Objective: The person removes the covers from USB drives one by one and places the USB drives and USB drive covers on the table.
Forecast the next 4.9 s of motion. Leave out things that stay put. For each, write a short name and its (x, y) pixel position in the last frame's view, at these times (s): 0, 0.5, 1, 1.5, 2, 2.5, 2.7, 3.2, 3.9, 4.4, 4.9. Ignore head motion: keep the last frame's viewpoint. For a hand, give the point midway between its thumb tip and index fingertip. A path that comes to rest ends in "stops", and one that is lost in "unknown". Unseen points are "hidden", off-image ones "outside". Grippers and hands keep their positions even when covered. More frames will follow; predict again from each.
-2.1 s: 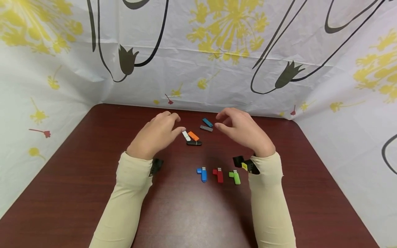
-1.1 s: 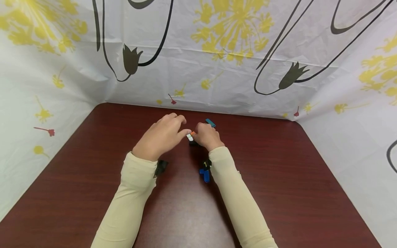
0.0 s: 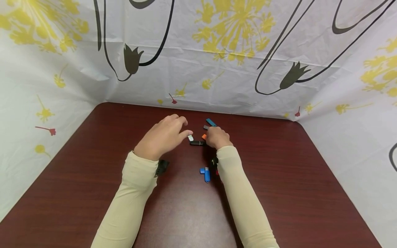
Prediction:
orange USB drive: hidden hidden (211, 127) (206, 129) (206, 125) (209, 126) (213, 123) (219, 126) (199, 143) hidden hidden
orange USB cover: (204, 136) (207, 138) (204, 124) (196, 128) (196, 125) (199, 125) (192, 122) stops
left hand: (191, 129) (191, 129) (194, 128) (203, 129) (204, 127) (204, 127) (199, 125) stops
right hand: (211, 140) (214, 142) (214, 130) (213, 129) (208, 128) (210, 129) (216, 126) (221, 128) (205, 148) (192, 167) (192, 177)

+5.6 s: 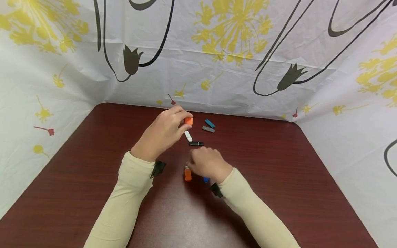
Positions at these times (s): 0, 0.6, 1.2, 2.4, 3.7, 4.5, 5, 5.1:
orange USB cover: (189, 121) (187, 133) hidden hidden (185, 171) stops
left hand: (195, 123) (193, 137) (185, 165) (188, 170) (207, 136) (206, 148) stops
right hand: (194, 165) (218, 143) (226, 139) (229, 139) (233, 135) stops

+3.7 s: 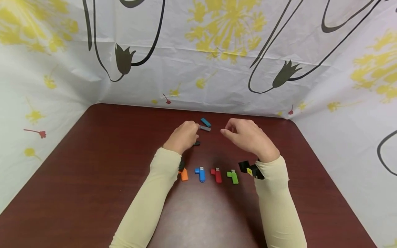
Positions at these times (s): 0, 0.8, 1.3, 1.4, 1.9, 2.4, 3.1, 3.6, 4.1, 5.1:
black USB drive: hidden hidden hidden hidden (202, 120) (210, 115) (218, 122) stops
black USB cover: (197, 143) hidden hidden hidden (202, 129) (212, 123) (206, 120) stops
left hand: (203, 135) (201, 147) (200, 146) (201, 144) (208, 123) (213, 116) (210, 122) stops
right hand: (228, 134) (227, 135) (230, 134) (229, 133) (228, 131) (214, 124) (218, 124) stops

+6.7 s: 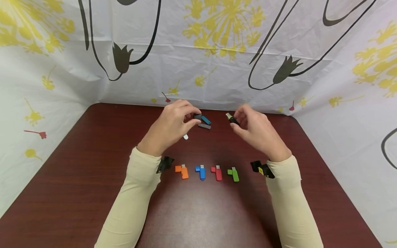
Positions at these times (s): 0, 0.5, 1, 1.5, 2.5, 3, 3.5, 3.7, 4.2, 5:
black USB drive: (233, 120) (235, 134) (234, 145) (232, 155) stops
black USB cover: (198, 117) (200, 118) (201, 119) (202, 120) (222, 134) (232, 148) hidden hidden hidden (226, 154)
left hand: (204, 119) (206, 120) (207, 121) (208, 122) (229, 136) (236, 149) (234, 153) (233, 154) (235, 153) (210, 119)
right hand: (237, 122) (243, 140) (241, 154) (239, 158) (242, 140) (245, 138) (246, 139) (246, 138) (246, 138) (241, 134)

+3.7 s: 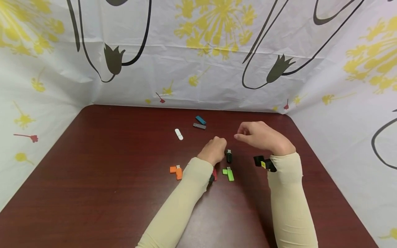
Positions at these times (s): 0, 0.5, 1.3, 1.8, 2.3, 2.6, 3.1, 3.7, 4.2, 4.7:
white USB drive: (178, 133) (178, 133) (178, 133) (178, 133) (178, 133) (178, 133) (177, 132) (183, 139) (183, 145) (184, 148)
white USB cover: (181, 138) (181, 138) (181, 138) (181, 138) (181, 138) (180, 138) (179, 139) (179, 143) (178, 145) (180, 149)
left hand: (228, 153) (229, 152) (203, 119) (179, 109) stops
right hand: (240, 138) (240, 138) (235, 134) (217, 122) (181, 125) (177, 132) (178, 139) (182, 140) (187, 145) (189, 147)

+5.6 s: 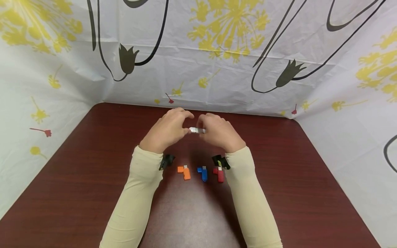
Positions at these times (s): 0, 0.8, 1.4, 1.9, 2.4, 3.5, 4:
white USB drive: (200, 131) (210, 126) (212, 126) (212, 126) (213, 127) (247, 122) (236, 133)
white USB cover: (192, 130) (200, 125) (201, 125) (201, 125) (202, 126) (182, 117) (196, 125)
left hand: (196, 125) (206, 127) (207, 127) (207, 127) (208, 128) (189, 119) (203, 127)
right hand: (204, 132) (212, 127) (213, 127) (212, 128) (213, 129) (249, 125) (238, 137)

